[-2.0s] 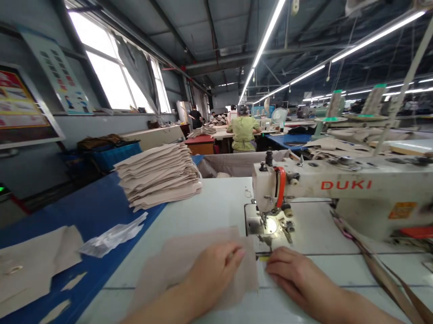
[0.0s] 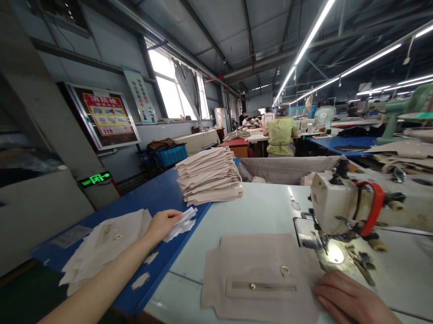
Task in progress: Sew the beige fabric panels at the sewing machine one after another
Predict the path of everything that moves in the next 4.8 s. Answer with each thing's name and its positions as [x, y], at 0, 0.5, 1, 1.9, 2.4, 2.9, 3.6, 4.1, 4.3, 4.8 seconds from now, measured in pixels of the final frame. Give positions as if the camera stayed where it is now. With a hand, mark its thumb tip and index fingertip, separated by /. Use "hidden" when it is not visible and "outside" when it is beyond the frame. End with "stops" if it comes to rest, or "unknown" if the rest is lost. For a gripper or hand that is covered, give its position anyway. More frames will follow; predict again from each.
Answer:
beige zippered fabric panel: [260, 277] [260, 277] [260, 277] [260, 277] [260, 277] [260, 277] [263, 259] [272, 246] [274, 244] [274, 241]
white satin label: [185, 215] [275, 252] [301, 265] [294, 255] [296, 255] [296, 254] [296, 254] [302, 241] stops
left hand: [183, 214]/[183, 218] [271, 250]/[271, 254] [299, 267]/[304, 275] [313, 264]/[320, 274] [313, 262]/[323, 273] [315, 261]/[323, 271] [315, 272]/[325, 265] [324, 256]/[330, 251] stops

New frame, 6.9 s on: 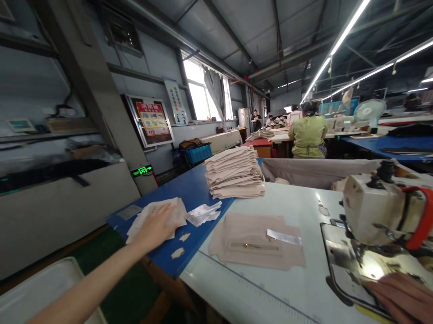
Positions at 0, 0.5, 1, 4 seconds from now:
beige zippered fabric panel: [159, 219] [161, 217] [156, 215] [150, 236]
left hand: [179, 225]/[181, 213] [168, 226]/[165, 227] [197, 220]/[196, 211] [163, 246]/[169, 231]

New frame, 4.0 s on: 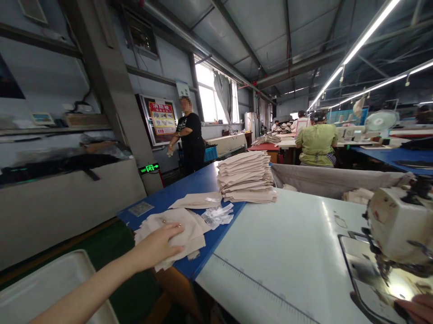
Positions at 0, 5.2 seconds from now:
beige zippered fabric panel: [170, 234] [291, 265]
left hand: [181, 245]/[185, 230] [233, 197]/[232, 201]

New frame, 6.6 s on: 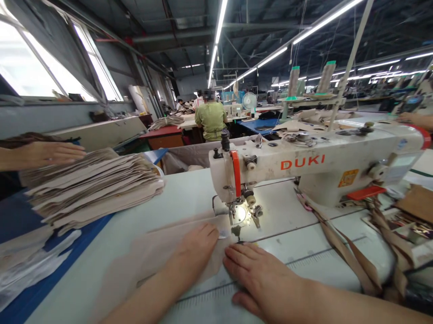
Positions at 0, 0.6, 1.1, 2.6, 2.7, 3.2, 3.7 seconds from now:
beige zippered fabric panel: [162, 268] [162, 268] [162, 268] [177, 253] [178, 252] [178, 248] [177, 245]
white satin label: [218, 233] [214, 230] [211, 230] [216, 223] [216, 222] [216, 219] [216, 217]
left hand: [210, 239]/[218, 242] [220, 239]/[227, 242] [219, 236]/[228, 238] [229, 232]/[237, 224] [230, 230]/[236, 222] [230, 226]/[237, 220] [230, 226]/[235, 218]
right hand: [229, 302]/[220, 262] [231, 300]/[221, 264] [232, 300]/[222, 264] [238, 229]/[238, 231] stops

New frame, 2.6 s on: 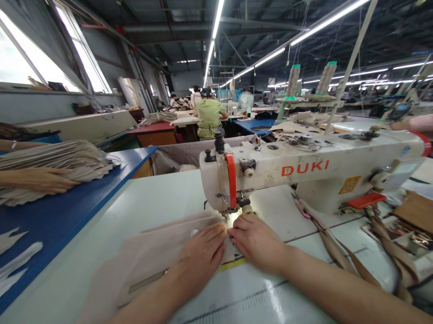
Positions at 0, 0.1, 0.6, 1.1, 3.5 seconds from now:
beige zippered fabric panel: [161, 268] [162, 266] [162, 261] [162, 258] outside
white satin label: [207, 232] [207, 231] [207, 227] [207, 226] outside
left hand: [222, 243]/[230, 233] [222, 241]/[230, 232] [224, 237]/[231, 228] [223, 236]/[228, 227] outside

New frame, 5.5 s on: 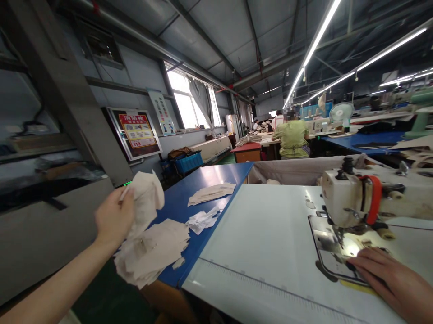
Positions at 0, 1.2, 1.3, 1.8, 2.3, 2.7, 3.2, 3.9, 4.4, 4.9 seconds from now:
beige zippered fabric panel: hidden [269, 252] [276, 253] stops
white satin label: hidden hidden hidden [213, 209] [213, 210] [214, 209] [215, 201] [305, 237] [312, 244] [311, 239]
right hand: [357, 266]/[346, 262] [345, 287]/[334, 284] [346, 286]/[336, 287] [344, 278]/[333, 277] [341, 280]/[332, 274] [344, 284]/[326, 271] [342, 276]/[331, 276] [349, 281]/[338, 278] stops

